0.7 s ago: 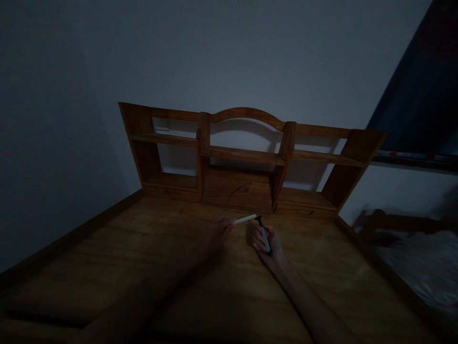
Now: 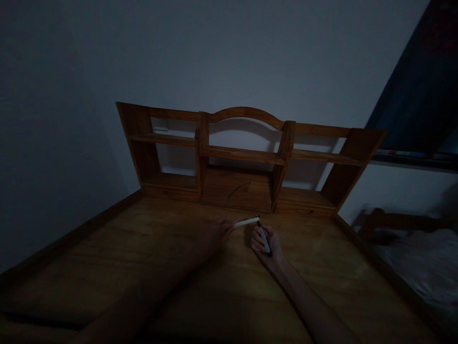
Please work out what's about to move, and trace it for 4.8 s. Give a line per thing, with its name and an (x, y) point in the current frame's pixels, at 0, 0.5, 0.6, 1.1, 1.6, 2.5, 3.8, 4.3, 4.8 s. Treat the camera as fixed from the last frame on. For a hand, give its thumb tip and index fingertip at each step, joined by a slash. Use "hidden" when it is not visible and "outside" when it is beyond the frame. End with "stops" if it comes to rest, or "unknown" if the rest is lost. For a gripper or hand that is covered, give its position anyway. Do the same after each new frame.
right hand: (260, 225)/(263, 234) (259, 225)/(260, 233) (259, 224)/(258, 231) (258, 225)/(254, 228) (257, 223)/(251, 228) (258, 222)/(253, 227) (261, 223)/(252, 229) (262, 224)/(256, 234) (260, 228)/(256, 235)

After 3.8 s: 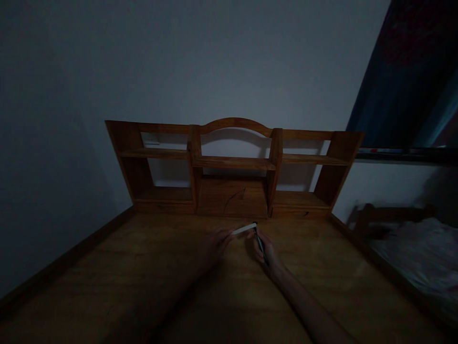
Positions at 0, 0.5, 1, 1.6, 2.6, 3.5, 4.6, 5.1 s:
black and silver razor handle: (260, 245) (265, 245) (264, 248) (264, 248) (263, 247) (264, 247) (257, 236) (258, 236)
right hand: (258, 230)/(250, 237) (260, 231)/(255, 242) (258, 235)/(255, 243) (258, 235)/(260, 245) (261, 231)/(259, 245) (260, 232)/(260, 245) (255, 231)/(252, 225) (257, 229)/(252, 226)

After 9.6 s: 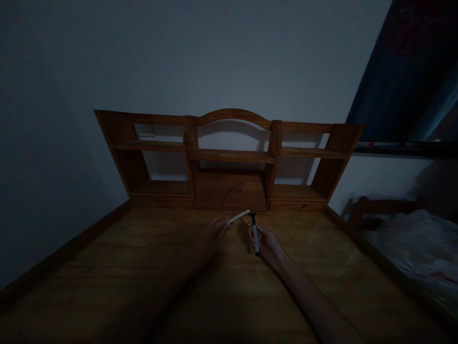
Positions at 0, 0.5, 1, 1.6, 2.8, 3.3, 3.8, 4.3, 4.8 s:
white toothbrush: (233, 219) (233, 219) (232, 218) (233, 218) (230, 218) (210, 215) (212, 224) (211, 225) (207, 227)
left hand: (228, 226)/(232, 220) (227, 226)/(231, 220) (227, 225)/(231, 218) (227, 224)/(231, 219) (226, 224)/(229, 221) (205, 218)/(207, 218) (207, 224)/(210, 224) (209, 217)/(210, 221) (204, 240)/(207, 240)

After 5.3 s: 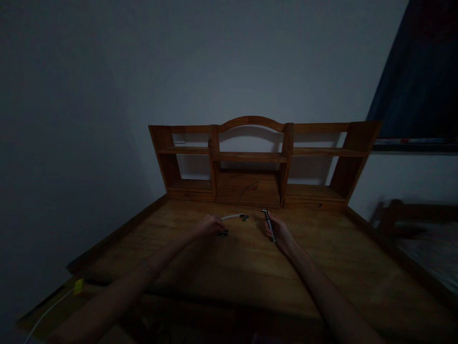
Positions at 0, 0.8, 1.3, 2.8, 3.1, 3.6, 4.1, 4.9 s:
black and silver razor handle: (270, 226) (270, 223) (263, 222) stops
dark razor blade cartridge: (223, 232) (225, 231) (247, 210) (248, 215) (250, 219) stops
left hand: (224, 229)/(227, 230) (223, 231)/(225, 232) (247, 209)/(249, 209) (250, 221)/(249, 207) (250, 228)/(253, 215) stops
right hand: (270, 214)/(263, 217) (271, 212)/(265, 215) (262, 215)/(259, 220) (259, 216)/(257, 222) (258, 220)/(257, 227) stops

